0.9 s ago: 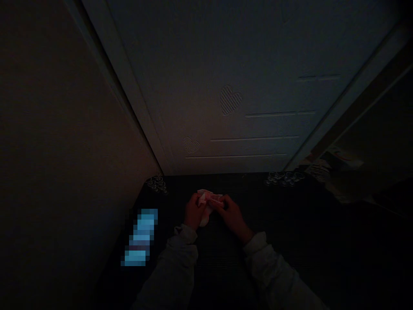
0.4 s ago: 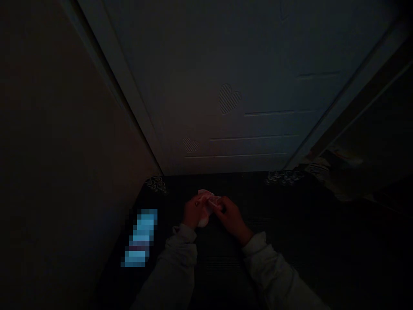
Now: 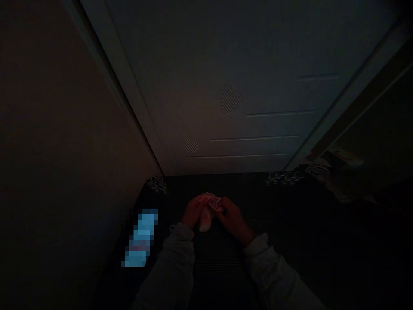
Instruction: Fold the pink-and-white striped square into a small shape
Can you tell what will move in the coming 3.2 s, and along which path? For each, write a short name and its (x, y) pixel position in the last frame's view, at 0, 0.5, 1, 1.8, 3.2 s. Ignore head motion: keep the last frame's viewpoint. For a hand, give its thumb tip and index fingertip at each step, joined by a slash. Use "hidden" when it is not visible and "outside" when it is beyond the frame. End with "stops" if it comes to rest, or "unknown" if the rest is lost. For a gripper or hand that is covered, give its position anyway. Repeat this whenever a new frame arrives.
pink-and-white striped cloth: (207, 208) (206, 209) (206, 210) (207, 209) (219, 199)
left hand: (208, 198)/(212, 196) (206, 200)/(206, 199) (203, 198)/(209, 198) (207, 203)/(210, 195) (195, 196)/(201, 196)
right hand: (217, 209)/(216, 210) (213, 211)/(216, 210) (218, 201)/(219, 202) (216, 204)/(219, 205) (237, 192)/(236, 192)

